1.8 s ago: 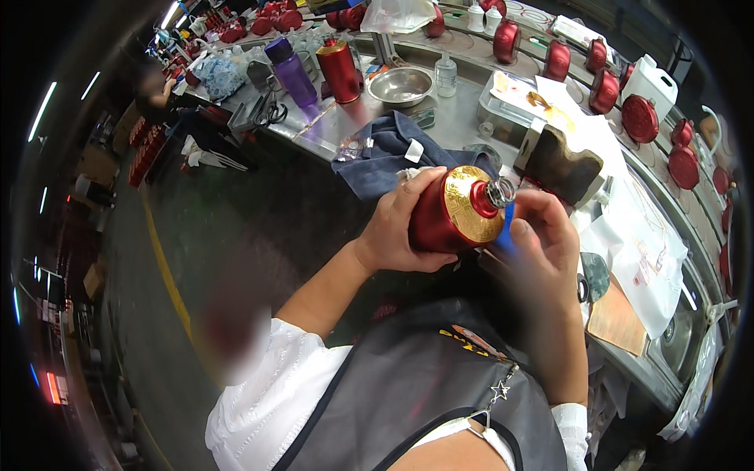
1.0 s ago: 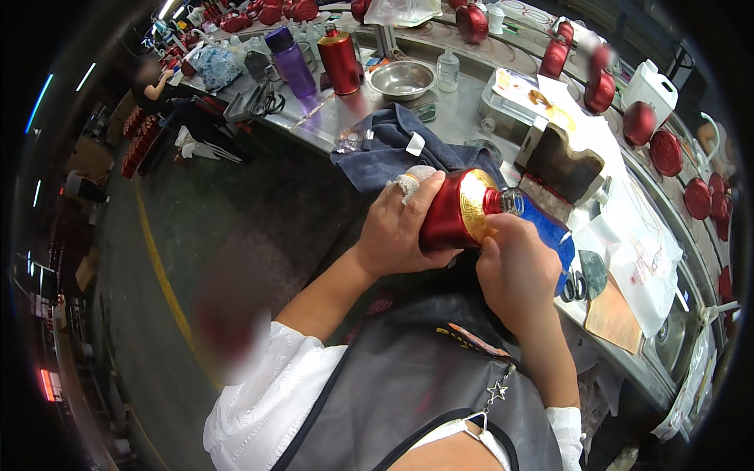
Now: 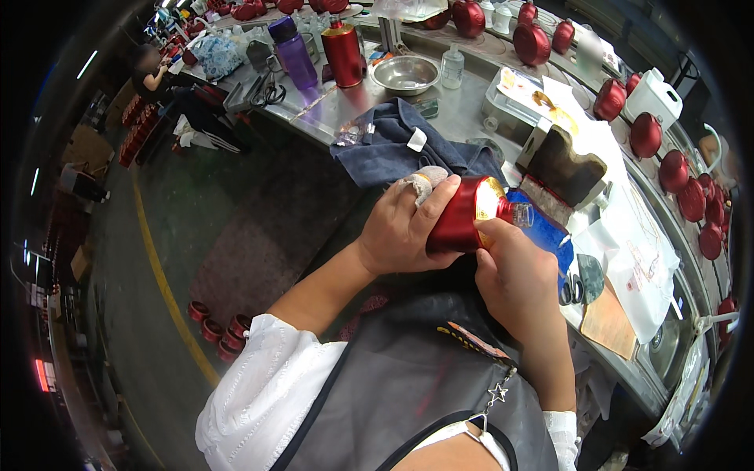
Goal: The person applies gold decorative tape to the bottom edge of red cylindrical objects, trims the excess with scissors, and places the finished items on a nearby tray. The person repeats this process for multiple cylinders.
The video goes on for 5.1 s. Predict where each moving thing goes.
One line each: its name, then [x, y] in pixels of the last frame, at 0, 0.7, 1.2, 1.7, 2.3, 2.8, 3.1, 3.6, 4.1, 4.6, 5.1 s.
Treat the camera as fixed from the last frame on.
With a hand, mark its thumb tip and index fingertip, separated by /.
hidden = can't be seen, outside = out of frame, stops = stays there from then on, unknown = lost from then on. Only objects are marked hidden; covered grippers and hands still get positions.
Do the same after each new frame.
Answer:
red bottle with gold shoulder: [468, 214] [468, 214] [470, 216] [467, 213] [464, 210] [454, 207] [464, 232] [464, 217] [531, 212] [596, 332] [574, 387]
left hand: [459, 243]/[455, 179] [461, 244]/[454, 177] [463, 247]/[456, 181] [464, 245]/[451, 176] [459, 248]/[445, 171] [453, 255]/[434, 168] [453, 264]/[444, 196] [454, 246]/[446, 180] [512, 271]/[520, 154] [630, 292]/[630, 326] [609, 358]/[602, 387]
right hand: [482, 255]/[485, 234] [489, 247]/[495, 241] [480, 249]/[493, 242] [508, 239]/[519, 238] [509, 242]/[517, 242] [516, 257]/[518, 237] [456, 297]/[505, 203] [445, 280]/[512, 207] [535, 272]/[580, 207] [663, 323]/[656, 303] [636, 378]/[621, 372]

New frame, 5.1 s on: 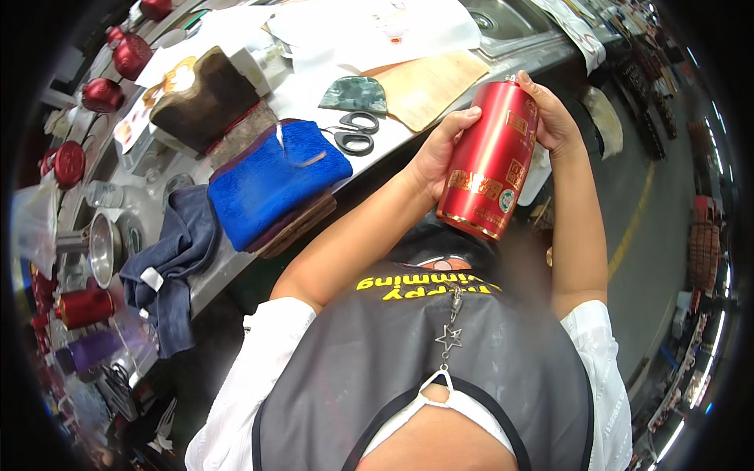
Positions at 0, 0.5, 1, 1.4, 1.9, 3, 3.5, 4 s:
red bottle with gold shoulder: [489, 159] [532, 218] [583, 264] [604, 294] [614, 310] [610, 315] [614, 298] [621, 293]
left hand: [472, 107]/[507, 124] [557, 188]/[546, 193] [599, 280]/[590, 231] [620, 302]/[615, 265] [603, 275]/[603, 280] [577, 298]/[605, 280] [592, 265]/[587, 269] [582, 252]/[576, 277]
right hand: [519, 72]/[500, 87] [570, 158]/[558, 163] [621, 236]/[610, 240] [638, 292]/[631, 288] [638, 347]/[637, 336] [620, 356]/[621, 347] [631, 325]/[627, 324] [644, 293]/[640, 302]

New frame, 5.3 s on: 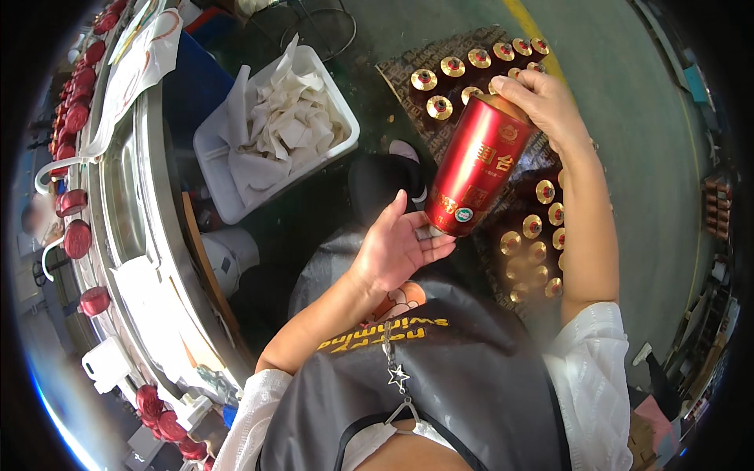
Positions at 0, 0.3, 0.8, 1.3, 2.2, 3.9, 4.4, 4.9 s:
red bottle with gold shoulder: [478, 164] [485, 162] [548, 139] [559, 95] [552, 74] stops
left hand: [400, 187]/[445, 215] [409, 182]/[451, 208] [449, 215]/[443, 184] [439, 227]/[445, 211] [440, 225]/[447, 214] [361, 294]/[353, 281] [399, 270]/[402, 260] [433, 212]/[441, 207]
right hand: [491, 79]/[506, 99] [509, 86]/[522, 106] [573, 130]/[578, 138] [571, 88]/[578, 94] [538, 60]/[535, 60] [256, 98]/[242, 100] [605, 166]/[603, 163] [592, 166]/[599, 163]

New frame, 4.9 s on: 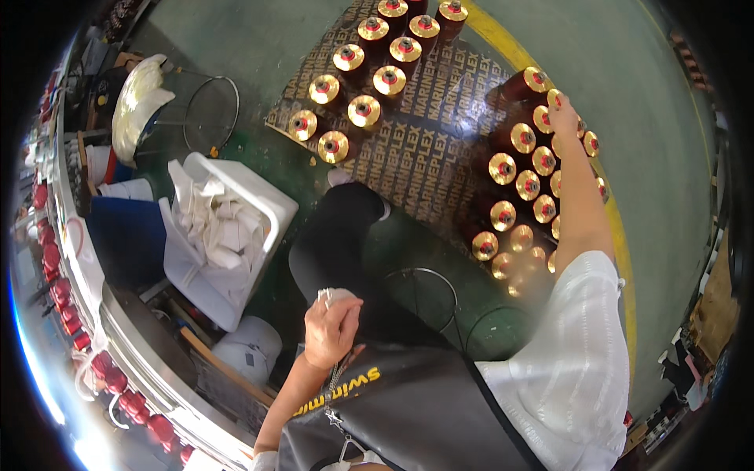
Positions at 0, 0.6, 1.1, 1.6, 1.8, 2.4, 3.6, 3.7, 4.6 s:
red bottle with gold shoulder: [523, 85] [507, 91] [441, 142] [442, 155] [442, 156] [435, 158] outside outside outside
red bottle with gold shoulder: [512, 138] [512, 138] [512, 138] [512, 138] [512, 138] [515, 141] [148, 424] [171, 461] outside
red bottle with gold shoulder: [491, 165] [491, 165] [491, 165] [491, 165] [491, 165] [502, 183] [161, 336] [158, 397] outside
left hand: [354, 307]/[357, 302] [365, 193]/[371, 183] [427, 154]/[435, 139] [440, 173]/[452, 154] [441, 171]/[448, 157] [437, 170]/[433, 159] outside outside outside
right hand: [550, 102]/[557, 92] [520, 85]/[529, 82] [437, 149]/[447, 146] [505, 159]/[512, 153] [519, 148]/[527, 150] [522, 137]/[531, 137] outside/[123, 461] outside outside

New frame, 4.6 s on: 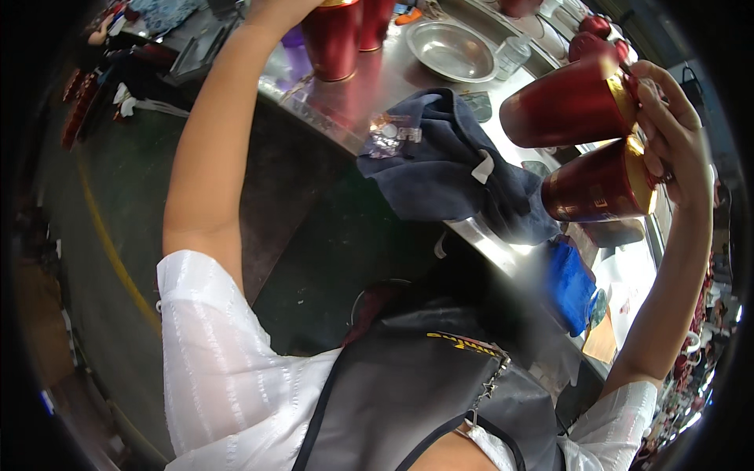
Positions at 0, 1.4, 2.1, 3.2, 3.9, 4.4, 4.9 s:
red bottle with gold shoulder: [568, 106] [538, 105] stops
red bottle with gold shoulder: [597, 183] [598, 237] [554, 218] [579, 260] [594, 263] [585, 254] [585, 253]
left hand: outside [619, 276]/[636, 195] [586, 170]/[593, 198] [619, 242]/[607, 239] [611, 282]/[592, 217] [556, 308]/[580, 240] [564, 311]/[594, 242]
right hand: [643, 85]/[627, 64] [717, 174]/[697, 154] [462, 359]/[463, 361] [491, 336]/[492, 335] [548, 369]/[549, 355] [575, 321]/[599, 300] [564, 310]/[597, 290]

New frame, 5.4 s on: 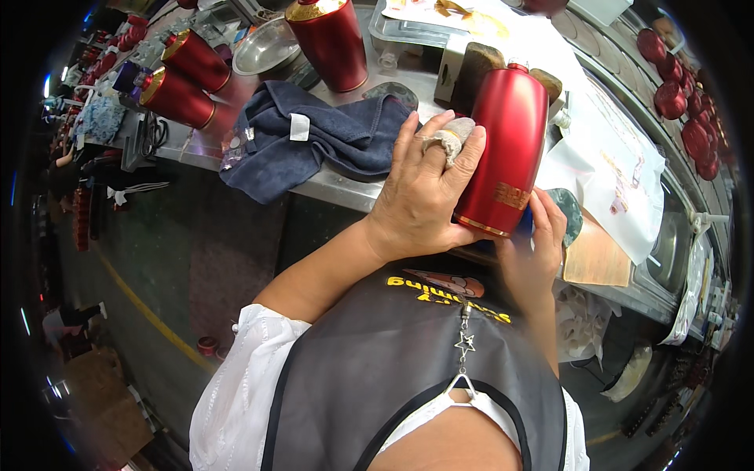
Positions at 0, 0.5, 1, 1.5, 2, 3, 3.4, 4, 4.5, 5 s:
red bottle with gold shoulder: [502, 151] [503, 152] [499, 151] [501, 149] [501, 150] [517, 136] stops
thin gold tape strip: hidden hidden hidden hidden hidden hidden hidden [579, 188] [590, 194] [600, 198]
left hand: [495, 235]/[482, 129] [489, 226]/[501, 158] [460, 236]/[475, 230] [478, 231]/[475, 157] [482, 233]/[478, 163] [527, 218]/[530, 203] [533, 212]/[542, 194] [545, 227]/[548, 187] [548, 214]/[542, 197] [556, 210]/[558, 194]
right hand: [502, 231]/[530, 191] [500, 235]/[514, 225] [554, 231]/[563, 221] [514, 244]/[522, 241] [569, 247]/[558, 245] [572, 240]/[564, 199] [518, 221]/[514, 180] [601, 183]/[594, 168] [615, 190]/[617, 174] [623, 200]/[628, 185]

